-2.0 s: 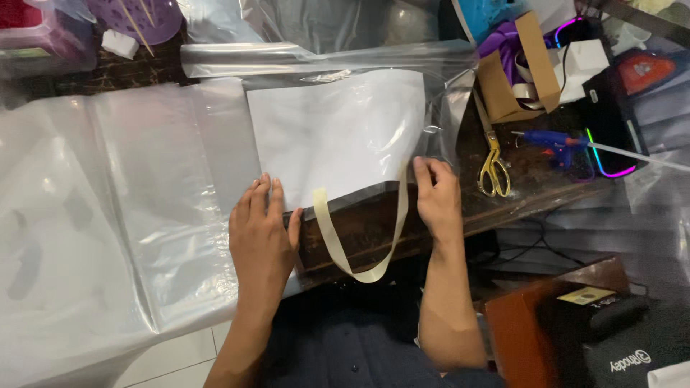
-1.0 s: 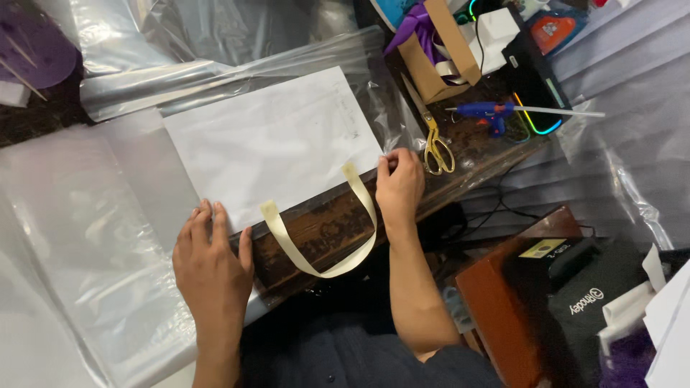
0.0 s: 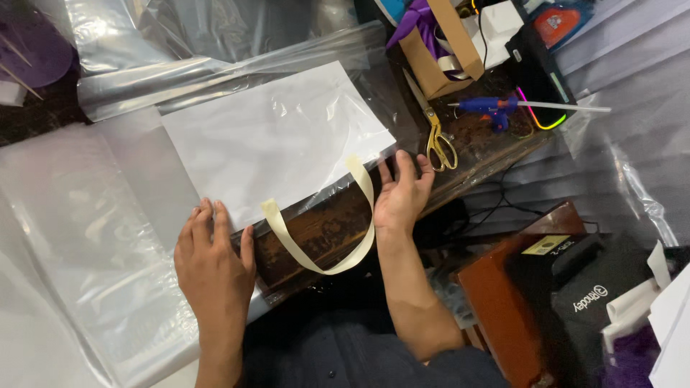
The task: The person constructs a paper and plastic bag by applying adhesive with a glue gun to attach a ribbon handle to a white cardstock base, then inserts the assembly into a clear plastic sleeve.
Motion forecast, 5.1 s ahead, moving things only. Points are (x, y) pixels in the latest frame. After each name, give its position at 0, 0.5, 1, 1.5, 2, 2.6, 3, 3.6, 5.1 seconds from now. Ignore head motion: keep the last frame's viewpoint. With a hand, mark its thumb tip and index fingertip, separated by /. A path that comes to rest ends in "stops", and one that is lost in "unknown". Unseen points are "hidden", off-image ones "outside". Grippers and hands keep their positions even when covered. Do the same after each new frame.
clear plastic bag with white cardstock insert: (278, 143) (279, 145) (306, 139) (352, 121) (283, 166) (279, 191) (379, 138) (309, 174) (298, 150)
left hand: (247, 229)/(219, 205) (247, 230)/(219, 205) (273, 227)/(239, 204) (334, 163)/(340, 143) (199, 233)/(153, 214) (194, 242)/(167, 232) (264, 141)/(248, 126) (216, 204)/(192, 190) (253, 210)/(249, 205)
right hand: (402, 157)/(418, 159) (370, 153)/(373, 153) (390, 137)/(391, 146) (375, 203)/(375, 208) (242, 280)/(222, 268) (358, 158)/(358, 152) (460, 142)/(468, 142) (377, 146)/(379, 141) (392, 123)/(399, 112)

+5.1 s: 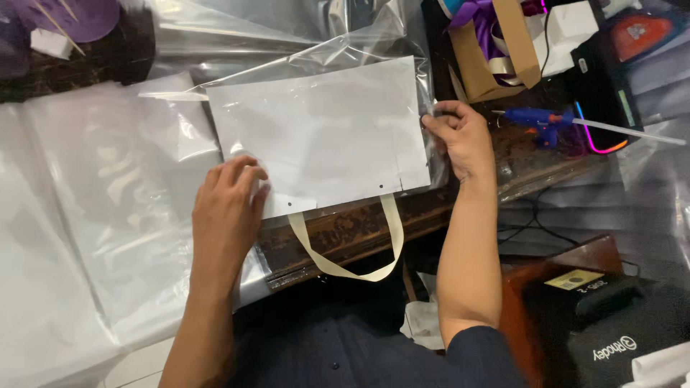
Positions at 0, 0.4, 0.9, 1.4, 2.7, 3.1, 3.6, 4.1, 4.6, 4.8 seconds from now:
blue hot glue gun: (541, 120) (541, 120) (541, 120) (541, 120) (517, 138) (327, 184) (323, 185) (379, 172) (433, 176) (427, 178)
left hand: (266, 189)/(263, 183) (276, 194)/(263, 184) (275, 221)/(251, 175) (277, 220)/(256, 179) (272, 212)/(279, 201) (273, 212)/(273, 196) stops
right hand: (426, 120)/(436, 109) (435, 139)/(443, 130) (422, 185)/(423, 164) (417, 181)/(420, 169) (495, 159)/(499, 155) (334, 198)/(340, 183) (325, 199)/(342, 183) (373, 190)/(379, 177) (426, 191)/(450, 196) (423, 193)/(448, 198)

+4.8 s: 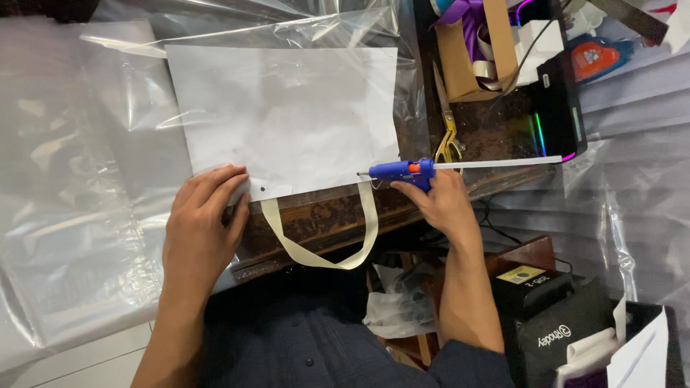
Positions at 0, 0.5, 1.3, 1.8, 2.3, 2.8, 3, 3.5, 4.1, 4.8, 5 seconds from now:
blue hot glue gun: (405, 171) (421, 175) (486, 125) (504, 136) (508, 120) stops
cream satin ribbon strip: (485, 70) (485, 70) (485, 70) (485, 70) (485, 70) (474, 61) (487, 52) (435, 189) (372, 256) (369, 278) (383, 253)
left hand: (245, 195)/(247, 176) (245, 197)/(247, 179) (275, 193)/(278, 177) (267, 199)/(272, 182) (274, 199)/(278, 183) (377, 188)/(385, 164) (391, 190)/(397, 169) (408, 207)/(423, 162) (225, 176)/(214, 145) (314, 326)/(321, 302) (287, 263)/(291, 282)
right hand: (399, 187)/(423, 193) (411, 184)/(430, 185) (484, 145)/(499, 137) (504, 151)/(524, 144) (514, 142)/(528, 134) (479, 89)/(482, 56) (490, 73)/(493, 54) (379, 231)/(381, 232) (429, 278)/(413, 263) (422, 231)/(413, 214) (430, 240)/(437, 217)

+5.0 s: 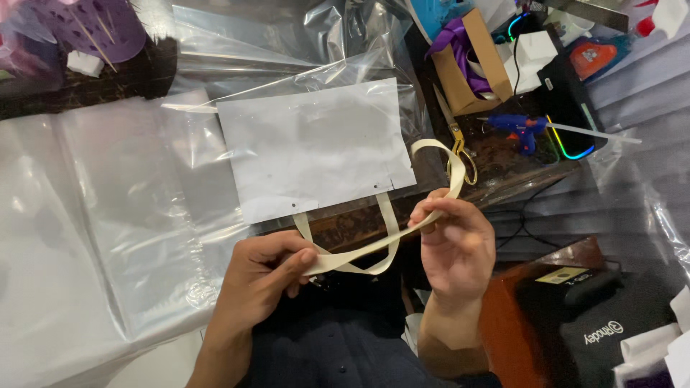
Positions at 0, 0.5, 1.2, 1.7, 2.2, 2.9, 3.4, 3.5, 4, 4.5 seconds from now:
cream satin ribbon strip: (394, 237) (374, 247) (370, 258) (384, 241) (375, 235) (368, 298) (351, 273) stops
left hand: (314, 252)/(319, 270) (260, 271)/(254, 265) (323, 246)/(328, 248) (383, 255)/(386, 252) (376, 251)/(378, 244) (303, 252)/(307, 256) (299, 214)/(288, 216) stops
right hand: (439, 228)/(439, 205) (525, 187)/(530, 162) (428, 211)/(416, 212) (395, 223)/(407, 211) (388, 236)/(388, 232) (442, 221)/(442, 218) (385, 191)/(390, 189) (386, 191)/(391, 190) (385, 195)/(388, 192) (388, 196)/(380, 182)

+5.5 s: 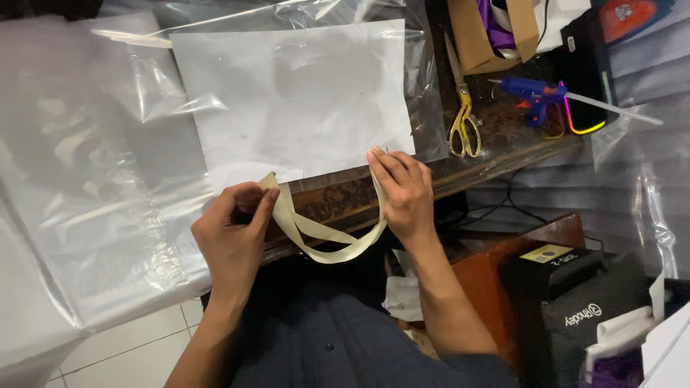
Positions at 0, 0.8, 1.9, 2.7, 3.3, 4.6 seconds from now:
cream satin ribbon strip: (336, 257) (324, 250) (310, 256) (319, 252) (317, 256) (341, 253)
left hand: (277, 189)/(265, 193) (255, 184)/(259, 176) (275, 185)/(258, 166) (274, 187)/(261, 167) (274, 184)/(270, 175) (268, 194)/(265, 173)
right hand: (393, 178)/(368, 154) (299, 194)/(301, 184) (287, 185)/(270, 176) (307, 180)/(266, 170) (297, 193)/(269, 171) (306, 179)/(272, 176)

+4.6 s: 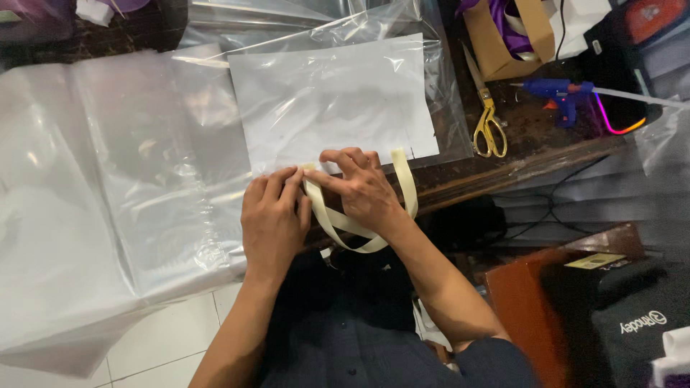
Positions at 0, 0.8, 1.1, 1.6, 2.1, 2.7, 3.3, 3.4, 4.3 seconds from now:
cream satin ribbon strip: (369, 247) (364, 242) (364, 237) (366, 240) (359, 243) (357, 239) (365, 238) (367, 239) (368, 186)
left hand: (301, 189)/(300, 170) (307, 187)/(305, 167) (308, 186)/(306, 168) (314, 183)/(306, 165) (312, 182)/(303, 167) (314, 182)/(305, 165) (339, 199)/(318, 166) (340, 198)/(319, 167) (326, 139)/(329, 144)
right hand: (336, 177)/(306, 173) (340, 177)/(308, 166) (343, 179)/(310, 166) (335, 177)/(311, 166) (333, 179)/(305, 164) (330, 174)/(309, 162) (406, 174)/(392, 153) (410, 180)/(392, 153) (413, 184)/(411, 181)

